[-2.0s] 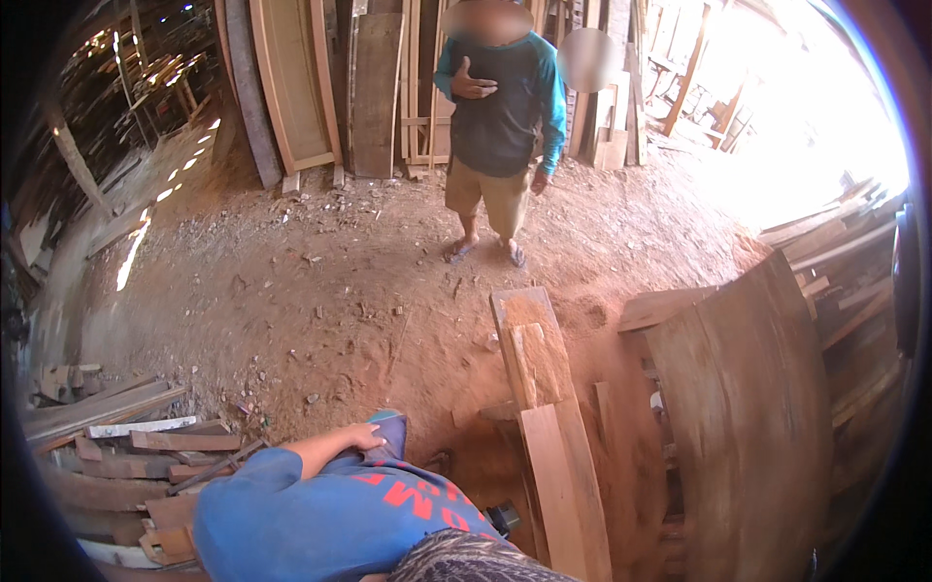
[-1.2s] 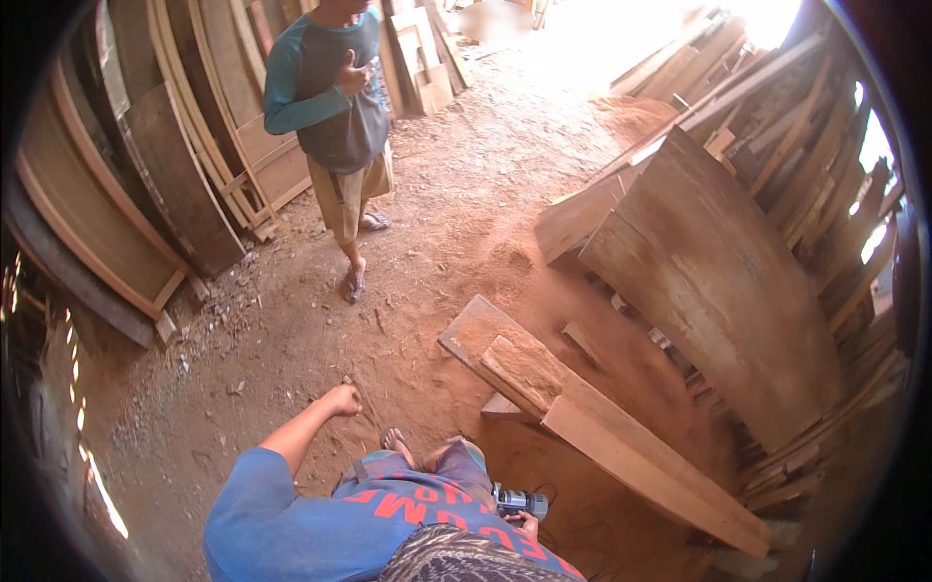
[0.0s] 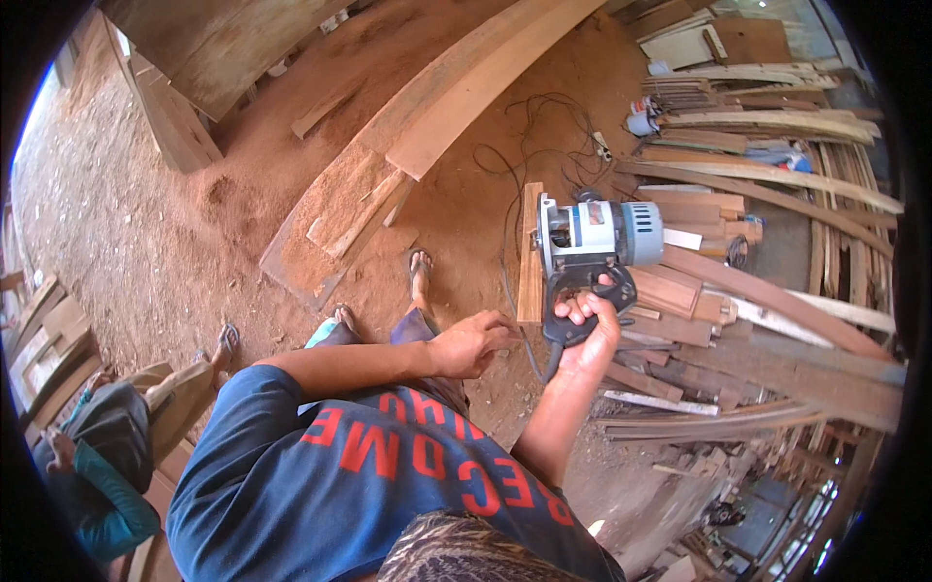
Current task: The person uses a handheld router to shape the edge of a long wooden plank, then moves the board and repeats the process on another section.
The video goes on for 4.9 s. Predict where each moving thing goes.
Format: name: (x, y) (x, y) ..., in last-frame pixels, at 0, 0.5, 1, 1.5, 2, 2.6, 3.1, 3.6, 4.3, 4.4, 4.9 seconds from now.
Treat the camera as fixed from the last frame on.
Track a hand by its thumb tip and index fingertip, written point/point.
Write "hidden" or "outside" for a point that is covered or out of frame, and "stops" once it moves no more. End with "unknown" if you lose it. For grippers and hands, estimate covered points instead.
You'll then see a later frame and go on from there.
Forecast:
grey handheld router: (594, 237) (649, 263) (529, 146) (499, 115) (476, 153) (479, 131) (500, 105) (514, 85) (543, 57) (545, 55) (542, 63)
left hand: (485, 355)/(516, 330) (460, 395)/(480, 395) (393, 167)/(390, 143) (408, 164)/(403, 136) unknown
right hand: (593, 298)/(606, 277) (611, 379)/(639, 345) (517, 200)/(527, 185) (467, 159)/(475, 155) (428, 194)/(437, 188) (416, 168)/(431, 161) (443, 136)/(453, 134) (463, 113)/(471, 111) (497, 78)/(510, 75) stops

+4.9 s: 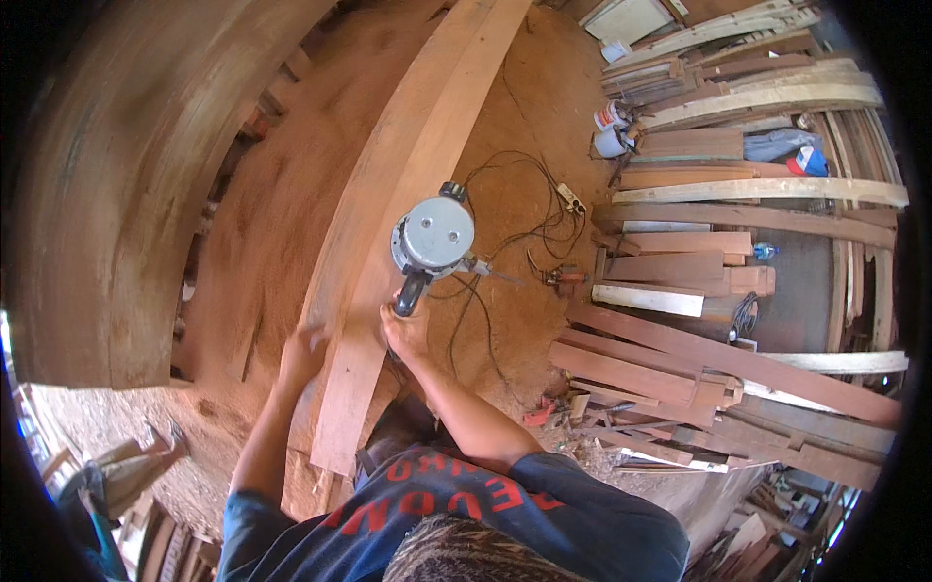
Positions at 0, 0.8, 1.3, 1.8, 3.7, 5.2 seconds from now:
grey handheld router: (435, 239) (464, 158) (476, 115) (491, 74) outside outside
left hand: (325, 338)/(321, 327) (385, 224)/(380, 211) (376, 235)/(374, 221) (368, 241)/(368, 230) (461, 49)/(455, 53) outside
right hand: (386, 307)/(393, 301) (414, 221)/(423, 214) (432, 170)/(442, 163) (453, 117)/(461, 111) (507, 12)/(511, 8) outside

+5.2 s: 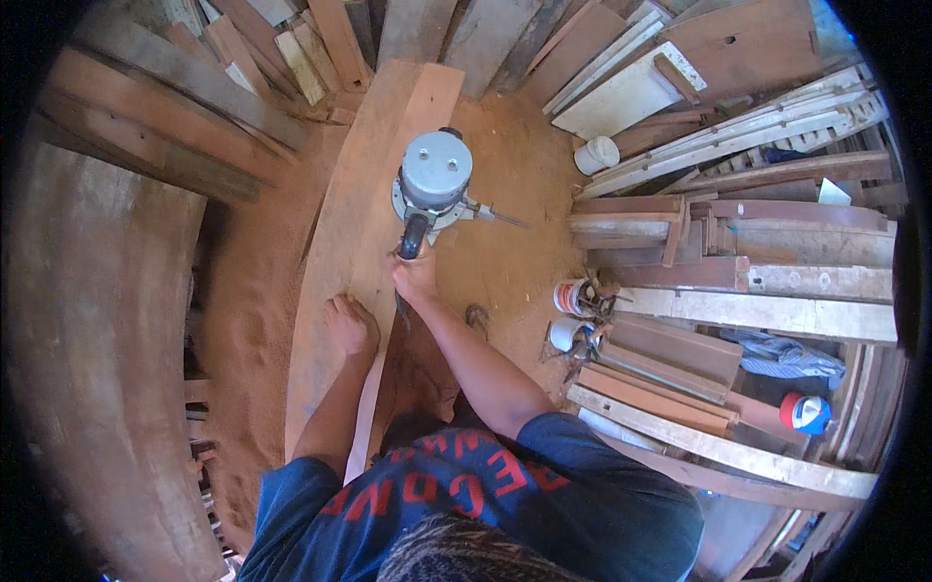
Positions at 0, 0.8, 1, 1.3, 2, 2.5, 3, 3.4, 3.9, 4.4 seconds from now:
grey handheld router: (433, 179) (457, 100) (456, 97) (469, 84) (523, 220) (526, 249) (524, 253) (510, 257) hidden hidden
long light wooden plank: (368, 364) (368, 364) (368, 364) (368, 364) (368, 364) (368, 364) (368, 364) (368, 364) (368, 364) (336, 509)
left hand: (352, 298)/(348, 301) (348, 303)/(344, 303) (344, 304)/(341, 306) (340, 306)/(337, 305) (317, 331)/(313, 337) (317, 332)/(307, 339) (332, 314)/(325, 314) (353, 312)/(335, 310) (402, 513)/(407, 511) (335, 526)/(343, 510)
right hand: (391, 254)/(401, 242) (417, 161)/(424, 149) (418, 153)/(426, 137) (438, 136)/(453, 118) (527, 213)/(529, 214) (538, 258)/(532, 256) (526, 269)/(529, 265) (505, 273)/(499, 266) (406, 422)/(383, 416) (385, 429)/(343, 433)

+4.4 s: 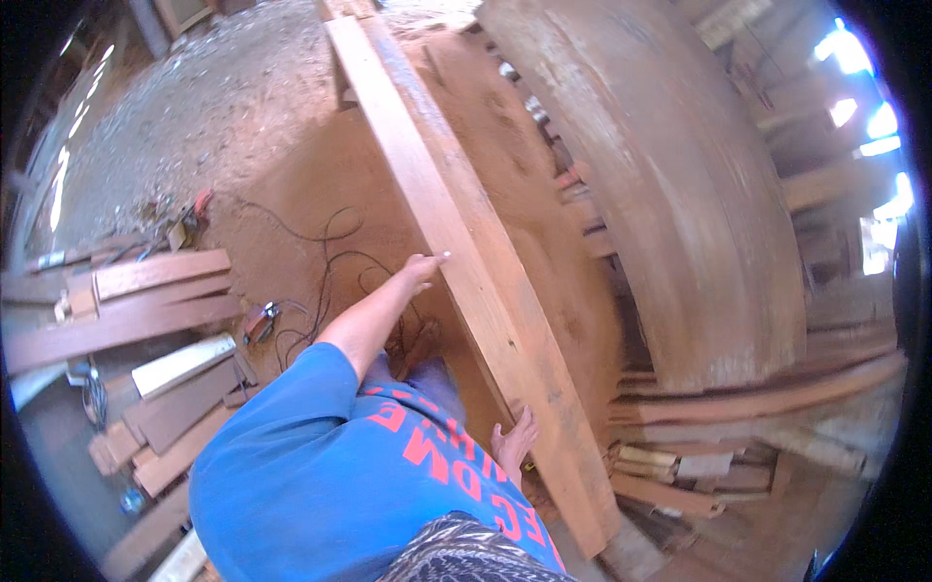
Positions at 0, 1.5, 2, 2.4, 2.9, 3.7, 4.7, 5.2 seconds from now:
long light wooden plank: (466, 284) (462, 283) (522, 291) (558, 235) (439, 81) hidden hidden hidden
left hand: (451, 253)/(438, 257) (462, 255)/(455, 254) (473, 235)/(476, 234) (402, 205)/(406, 205) (278, 225)/(300, 234) (44, 194)/(36, 194) (21, 275)/(22, 288) (24, 296)/(26, 312)
right hand: (499, 428)/(530, 407) (565, 447)/(557, 451) (696, 429)/(694, 424) (761, 295)/(773, 293) outside unknown

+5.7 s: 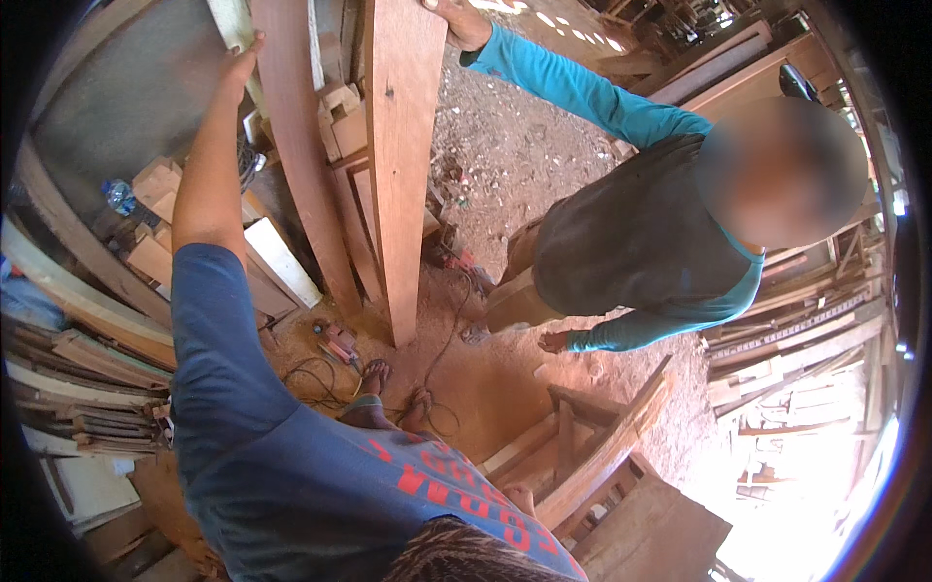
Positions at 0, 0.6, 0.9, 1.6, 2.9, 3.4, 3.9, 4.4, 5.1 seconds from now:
long reddish-brown wooden plank: (288, 80) (291, 94) (276, 91) (273, 215) (585, 524) (487, 568) outside outside outside
left hand: (261, 36)/(240, 49) (282, 44)/(260, 52) (269, 61)/(245, 72) (295, 241)/(247, 232) (349, 398)/(354, 370) (386, 412)/(401, 411) (379, 448)/(389, 449) (380, 531)/(389, 534) (427, 581)/outside
right hand: (506, 488)/(501, 490) (497, 502)/(496, 503) (491, 494)/(491, 494) (484, 462)/(487, 453) outside/(674, 568) outside outside unknown

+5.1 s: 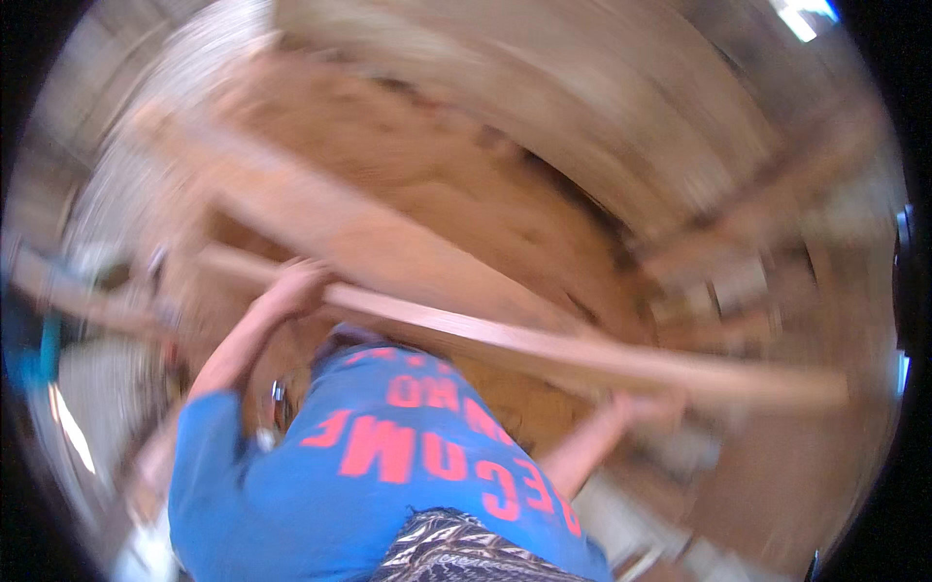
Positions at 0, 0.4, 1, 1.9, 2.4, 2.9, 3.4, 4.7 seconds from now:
long reddish-brown wooden plank: (488, 338) (467, 356) (408, 325) (360, 264) (350, 239) (384, 264) (471, 306) (471, 306)
left hand: (316, 303)/(329, 283) (256, 305)/(255, 288) (276, 258)/(251, 261) (307, 263)/(323, 228) (306, 233)/(320, 204) (285, 244)/(305, 206) (437, 384)/(468, 367) (562, 371)/(582, 363)
right hand: (680, 392)/(674, 370) (568, 379)/(554, 355) (541, 362)/(526, 348) (479, 332)/(491, 293) (478, 310)/(484, 271) (415, 350)/(448, 324) (382, 470)/(394, 470) (489, 455)/(488, 450)

